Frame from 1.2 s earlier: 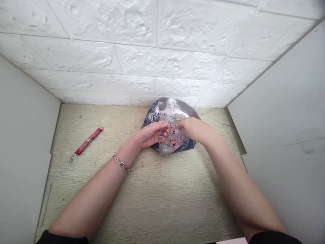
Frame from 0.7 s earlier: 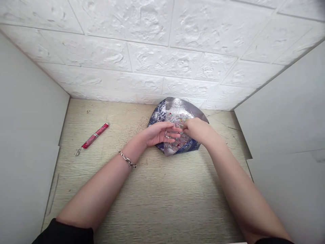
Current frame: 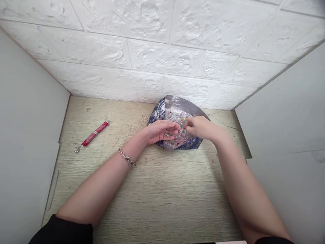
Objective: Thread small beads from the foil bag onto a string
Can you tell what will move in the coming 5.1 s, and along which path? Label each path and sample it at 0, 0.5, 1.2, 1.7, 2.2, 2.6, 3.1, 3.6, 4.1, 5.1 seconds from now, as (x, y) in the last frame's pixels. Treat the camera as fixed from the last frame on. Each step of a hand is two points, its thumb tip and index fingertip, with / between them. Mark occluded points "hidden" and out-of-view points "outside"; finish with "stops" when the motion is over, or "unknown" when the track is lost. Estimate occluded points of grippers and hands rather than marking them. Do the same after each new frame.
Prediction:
small bead: hidden (187, 117) (177, 126) (176, 122) (175, 122) (176, 122) (176, 122) hidden hidden hidden
left hand: (177, 125)/(179, 127) (176, 126)/(177, 127) (176, 126)/(176, 127) (175, 123)/(177, 124) (175, 123)/(177, 124) (176, 123)/(177, 124) (176, 123)/(177, 124) (175, 121)/(175, 123) (176, 122)/(175, 123) (174, 120)/(177, 121)
right hand: (189, 128)/(188, 131) (187, 118)/(188, 125) (179, 130)/(178, 128) (178, 125)/(174, 123) (178, 124)/(173, 122) (178, 124)/(174, 123) (178, 123)/(173, 123) (179, 121)/(177, 124) (179, 123)/(178, 123) (177, 123)/(175, 123)

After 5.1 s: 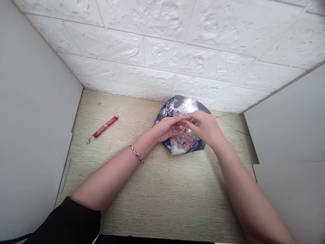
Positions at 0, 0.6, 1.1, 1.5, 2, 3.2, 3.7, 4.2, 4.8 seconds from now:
left hand: (182, 118)/(186, 120) (176, 110)/(189, 121) (176, 111)/(191, 123) (177, 113)/(191, 124) (185, 124)/(189, 126) (183, 121)/(187, 124) (184, 122)/(187, 126) (180, 119)/(184, 122) (180, 119)/(185, 122)
right hand: (186, 122)/(183, 121) (196, 119)/(194, 122) (211, 111)/(209, 112) (201, 117)/(197, 119) (193, 121)/(188, 124) (193, 128)/(192, 133) (188, 129)/(190, 133) (195, 129)/(191, 132) (192, 128)/(192, 132)

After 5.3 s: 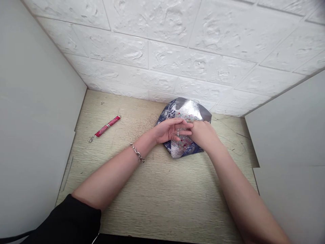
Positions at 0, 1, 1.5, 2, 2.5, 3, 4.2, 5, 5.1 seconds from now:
left hand: (181, 121)/(186, 125) (186, 124)/(187, 128) stops
right hand: (189, 128)/(190, 133) (190, 124)/(189, 128) (190, 124)/(188, 125) (190, 121)/(187, 123) (189, 122)/(186, 125) stops

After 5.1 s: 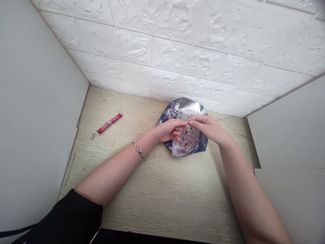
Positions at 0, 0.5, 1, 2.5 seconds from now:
left hand: (187, 123)/(188, 129) (189, 124)/(190, 129) (186, 120)/(195, 124) (184, 117)/(193, 123)
right hand: (190, 122)/(185, 124) (190, 124)/(190, 129) (203, 113)/(201, 117) (190, 129)/(187, 134)

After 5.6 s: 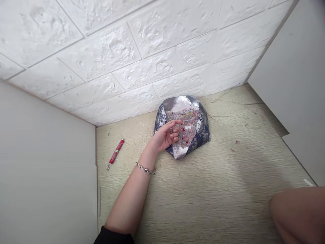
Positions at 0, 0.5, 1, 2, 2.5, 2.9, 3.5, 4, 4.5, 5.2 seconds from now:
left hand: (176, 125)/(181, 124) (175, 124)/(181, 123) (168, 119)/(178, 120) (152, 115)/(171, 113) (179, 125)/(178, 130) (172, 122)/(171, 126) (178, 123)/(176, 131) (175, 120)/(179, 119) (173, 120)/(178, 120) (174, 120)/(178, 123)

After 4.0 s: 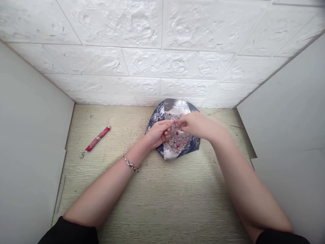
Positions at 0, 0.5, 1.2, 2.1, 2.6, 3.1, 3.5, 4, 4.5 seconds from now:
left hand: (174, 122)/(178, 122) (172, 121)/(176, 122) (173, 121)/(176, 125) (175, 123)/(179, 128) (176, 123)/(179, 129) stops
right hand: (184, 127)/(180, 132) (179, 131)/(177, 134) (182, 119)/(183, 123) (179, 120)/(173, 122) stops

